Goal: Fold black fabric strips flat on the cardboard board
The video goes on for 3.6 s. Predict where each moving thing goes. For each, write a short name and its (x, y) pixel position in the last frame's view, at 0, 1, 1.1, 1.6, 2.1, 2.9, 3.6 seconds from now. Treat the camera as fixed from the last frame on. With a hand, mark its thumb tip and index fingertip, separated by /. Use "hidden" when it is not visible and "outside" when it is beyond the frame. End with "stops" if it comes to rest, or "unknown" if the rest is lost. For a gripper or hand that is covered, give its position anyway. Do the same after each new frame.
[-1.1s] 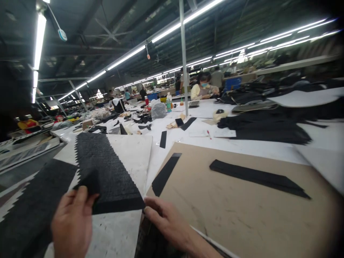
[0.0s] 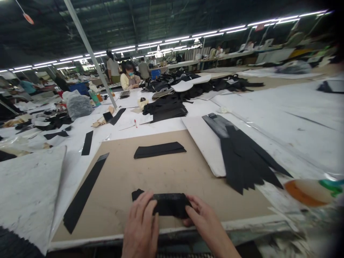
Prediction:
left hand: (154, 216)/(159, 203) (146, 192)/(151, 185) (146, 191)/(150, 186) (128, 190)/(129, 191) (126, 213)/(122, 199) (128, 214)/(141, 204) (119, 204)/(118, 201)
right hand: (184, 205)/(179, 196) (186, 206)/(181, 198) (187, 206)/(182, 198) (189, 206)/(186, 196) stops

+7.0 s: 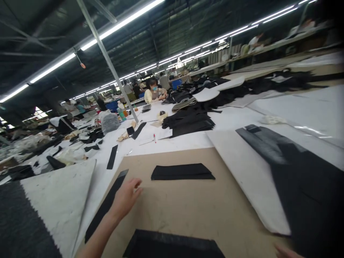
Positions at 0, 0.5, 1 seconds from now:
plain black angled strip: (106, 204) (102, 211) (99, 205)
left hand: (140, 188)/(142, 185) (115, 193)/(112, 194) (112, 187)/(111, 192)

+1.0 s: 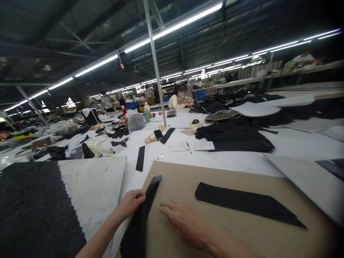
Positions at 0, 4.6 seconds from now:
plain black angled strip: (140, 217) outside
left hand: (149, 196)/(145, 202) outside
right hand: (177, 224)/(162, 218) outside

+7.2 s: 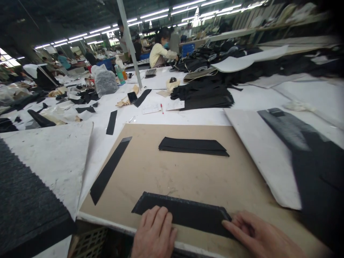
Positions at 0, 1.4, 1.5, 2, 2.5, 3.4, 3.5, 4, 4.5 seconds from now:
black fabric strip with glued edges: (184, 203) (179, 203) (178, 203) (177, 202) stops
plain black angled strip: (184, 214) (177, 214) (177, 213) (174, 212) stops
left hand: (170, 226)/(169, 215) (222, 240)/(222, 228) (220, 238)/(221, 227) (220, 236)/(222, 228) stops
right hand: (224, 220)/(240, 235) (251, 228)/(252, 232) (249, 231)/(251, 239) (244, 230)/(243, 233) (239, 225)/(239, 229) (238, 235)/(236, 215) (241, 237)/(238, 218) (241, 243)/(229, 230) (223, 239)/(224, 211)

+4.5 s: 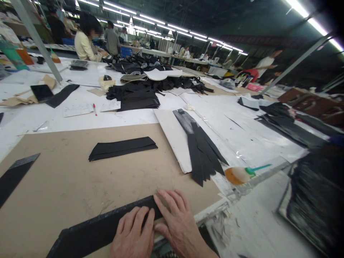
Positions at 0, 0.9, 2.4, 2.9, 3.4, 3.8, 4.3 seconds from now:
black fabric strip with glued edges: (110, 216) (108, 218) (114, 214) (116, 214) (116, 213) stops
plain black angled strip: (106, 230) (105, 232) (114, 227) (117, 225) (118, 224) stops
left hand: (148, 224)/(153, 211) (146, 227)/(153, 211) outside (53, 255)/outside outside/(55, 250) outside/(47, 254) outside/(63, 234)
right hand: (155, 222)/(155, 196) (167, 224)/(164, 201) outside/(65, 257) outside/(67, 251) outside/(67, 252) outside/(68, 252) outside/(68, 251)

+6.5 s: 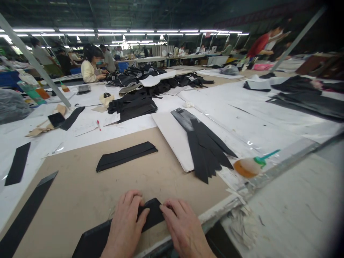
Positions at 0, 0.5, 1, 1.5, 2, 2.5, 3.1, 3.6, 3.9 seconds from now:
black fabric strip with glued edges: (116, 228) (122, 221) (122, 221) (120, 225) (124, 225) (122, 227) (123, 228) (111, 230) (110, 232)
plain black angled strip: (117, 234) (123, 227) (122, 227) (121, 230) (125, 230) (123, 232) (124, 233) (111, 238) (110, 240)
left hand: (144, 208)/(144, 208) (148, 204)/(150, 200) (149, 204)/(151, 202) (146, 206)/(150, 198) (136, 211)/(141, 213) (132, 225)/(142, 211) (132, 227)/(142, 212) (105, 228)/(110, 206) (103, 228)/(106, 227)
right hand: (168, 216)/(159, 209) (170, 216)/(160, 208) (170, 216)/(160, 208) (156, 204)/(151, 199) (156, 200)/(154, 204) (161, 213)/(153, 206) (161, 218)/(152, 206) (129, 220)/(124, 208) (123, 223)/(118, 220)

